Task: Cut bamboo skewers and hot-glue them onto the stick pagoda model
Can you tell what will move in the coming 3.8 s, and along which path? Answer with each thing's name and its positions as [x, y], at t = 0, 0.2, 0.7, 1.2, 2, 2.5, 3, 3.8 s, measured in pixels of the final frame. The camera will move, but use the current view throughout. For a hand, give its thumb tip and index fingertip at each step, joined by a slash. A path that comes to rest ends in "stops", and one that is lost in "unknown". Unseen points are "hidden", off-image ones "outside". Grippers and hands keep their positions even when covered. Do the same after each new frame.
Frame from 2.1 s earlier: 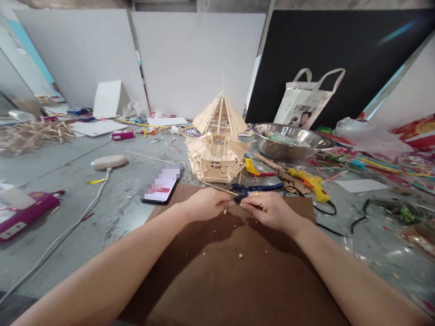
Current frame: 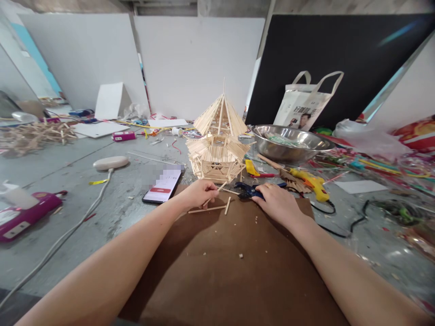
blue pipe cutter: [250, 192] [253, 192] [258, 188] [274, 178] [283, 178] [254, 191] [250, 193] [248, 193]
short bamboo stick: [217, 191] [216, 192] [227, 212] [221, 191] [223, 198] [224, 202] hidden hidden
left hand: [220, 194]/[216, 198] [221, 194]/[217, 196] [234, 215]/[229, 216] [225, 188]/[224, 189] [235, 191]/[232, 192] [229, 189]/[234, 191] [232, 192]/[234, 196] [232, 193]/[237, 194]
right hand: [255, 196]/[256, 192] [264, 201]/[260, 191] [269, 194]/[266, 183] [266, 189]/[266, 168] [275, 192]/[262, 180] [256, 202]/[248, 183] [252, 203]/[246, 189] [253, 204]/[249, 192]

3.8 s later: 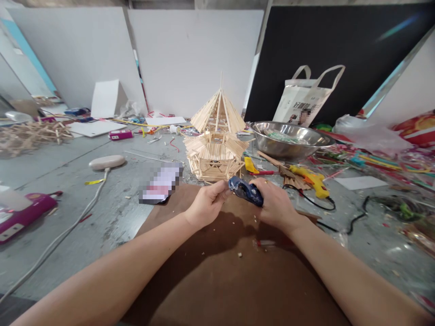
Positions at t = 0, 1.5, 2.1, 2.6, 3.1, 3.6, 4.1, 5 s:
blue pipe cutter: [247, 191] [250, 186] [249, 186] [249, 187] [267, 182] [266, 182] [258, 186] [254, 189]
short bamboo stick: hidden [232, 254] [232, 254] [232, 254] [232, 254] [232, 254] [234, 251] [233, 230]
long bamboo skewer: [228, 189] [228, 189] [231, 189] [234, 188] [244, 185] [232, 220] [236, 235] [225, 234]
left hand: [230, 191]/[235, 192] [211, 199]/[220, 198] [234, 205]/[233, 196] [231, 200]/[230, 195] [222, 193]/[230, 188] [207, 215]/[215, 215] [228, 259]/[230, 232] [222, 233]/[220, 237]
right hand: [252, 202]/[247, 189] [256, 193]/[253, 177] [256, 192]/[254, 176] [255, 194]/[252, 178] [262, 189]/[263, 171] [264, 188]/[264, 170] [261, 191]/[258, 173] [258, 192]/[255, 176]

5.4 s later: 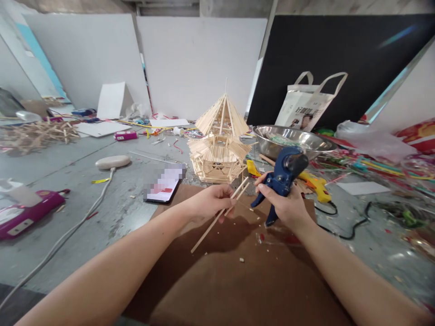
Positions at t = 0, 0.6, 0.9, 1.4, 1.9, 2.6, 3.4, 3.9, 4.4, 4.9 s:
blue pipe cutter: [280, 181] [277, 181] [276, 181] [280, 181] [285, 180] [259, 199] [271, 185] [277, 182] [276, 182] [270, 186]
short bamboo stick: [235, 197] [242, 199] [243, 200] [245, 197] [245, 186] [239, 193] [243, 208] [245, 203] [246, 203] [214, 174]
long bamboo skewer: [219, 216] [226, 226] [227, 228] [226, 223] [229, 215] [232, 209] [232, 225] [234, 230] [236, 234] [232, 190]
left hand: [239, 203]/[235, 204] [248, 208]/[247, 213] [250, 212]/[245, 217] [245, 204]/[244, 209] [235, 190]/[234, 193] [235, 183]/[236, 188] [252, 204]/[248, 213] [253, 210]/[249, 217] [257, 213]/[248, 221] [230, 178]/[225, 186]
right hand: [260, 186]/[260, 184] [254, 186]/[258, 181] [254, 186]/[257, 182] [257, 183]/[262, 180] [262, 180]/[266, 177] [244, 209]/[241, 203] [248, 194]/[251, 188] [254, 187]/[257, 182] [253, 189]/[256, 182] [251, 190]/[252, 186]

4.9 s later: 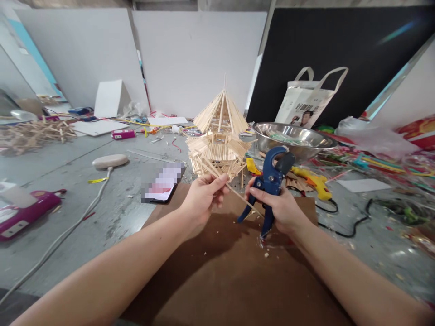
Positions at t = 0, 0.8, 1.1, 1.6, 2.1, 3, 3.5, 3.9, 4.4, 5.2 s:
blue pipe cutter: [270, 184] [262, 187] [262, 188] [267, 186] [265, 186] [268, 184] [262, 183] [252, 193] [245, 201] [243, 203]
short bamboo stick: [212, 172] [229, 210] [233, 222] [236, 215] [240, 205] [230, 194] [231, 198] [225, 213] [225, 219] [225, 221]
long bamboo skewer: [231, 188] [238, 196] [242, 200] [247, 195] [247, 187] [233, 179] [236, 181] [236, 190] [241, 196] [241, 196]
left hand: [228, 176]/[224, 185] [236, 207]/[248, 199] [237, 211]/[252, 205] [236, 210]/[252, 200] [243, 207]/[247, 209] [233, 200]/[234, 205] [235, 201]/[234, 207] [237, 212]/[233, 218] [237, 220]/[234, 223] [241, 221]/[236, 220]
right hand: [250, 188]/[251, 184] [246, 193]/[244, 188] [245, 194]/[244, 188] [247, 191]/[250, 188] [244, 196]/[246, 194] [251, 192]/[251, 188] [261, 193]/[256, 177] [260, 201]/[247, 189] [255, 208]/[244, 198] [254, 209]/[244, 200]

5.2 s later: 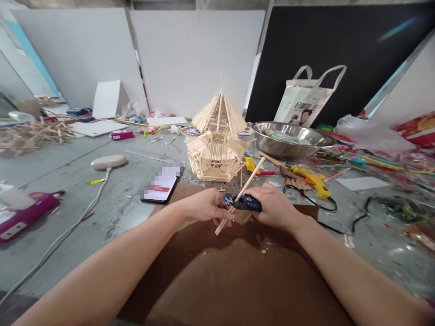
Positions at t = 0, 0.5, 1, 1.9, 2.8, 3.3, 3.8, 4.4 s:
blue pipe cutter: [243, 202] [245, 199] [246, 194] [252, 191] [276, 201] stops
short bamboo stick: [224, 220] [225, 223] [221, 213] hidden hidden hidden hidden [218, 194]
long bamboo skewer: [240, 196] [238, 195] [223, 211] [243, 221] [248, 222] [251, 222] [237, 210] [221, 194]
cut bamboo skewer piece: hidden hidden [117, 216] [117, 216] [117, 216] [114, 224] [231, 175] [232, 196]
left hand: [240, 220]/[235, 220] [242, 217]/[235, 220] [237, 207]/[230, 212] [237, 223]/[231, 226] unknown
right hand: [253, 208]/[243, 199] [259, 208]/[248, 200] [254, 201]/[254, 196] [248, 200]/[254, 183] [169, 209]/[165, 211] [124, 218]/[122, 222] [224, 180]/[219, 179] [236, 199]/[224, 193]

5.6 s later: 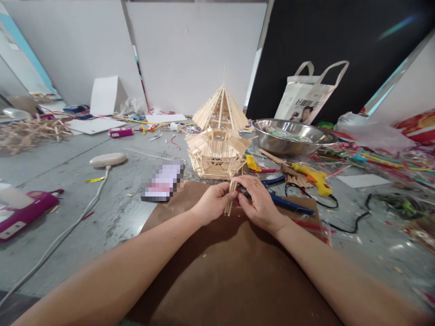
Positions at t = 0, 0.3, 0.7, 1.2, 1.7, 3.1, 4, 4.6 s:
blue pipe cutter: [277, 198] [277, 198] [277, 198] [277, 198] [262, 191] [271, 188] stops
short bamboo stick: [229, 198] [230, 200] [229, 201] [230, 202] [225, 196] [230, 208] stops
long bamboo skewer: [231, 198] [232, 200] [232, 201] [232, 202] [227, 196] [233, 212] [238, 210] [238, 210]
cut bamboo skewer piece: [233, 198] [234, 200] [234, 201] [234, 202] [228, 196] [214, 142] [222, 112] [228, 130]
left hand: [240, 193]/[242, 195] [245, 199]/[243, 201] [241, 204]/[243, 207] [240, 204]/[242, 210] [234, 195]/[234, 197] [217, 146]/[218, 152] [223, 120]/[225, 127] [228, 136]/[223, 145]
right hand: [242, 195]/[232, 181] [243, 192]/[236, 183] [241, 194]/[235, 184] [242, 195]/[235, 180] [282, 206]/[267, 181] [236, 190]/[241, 198] [240, 193]/[238, 197] [258, 166]/[256, 158]

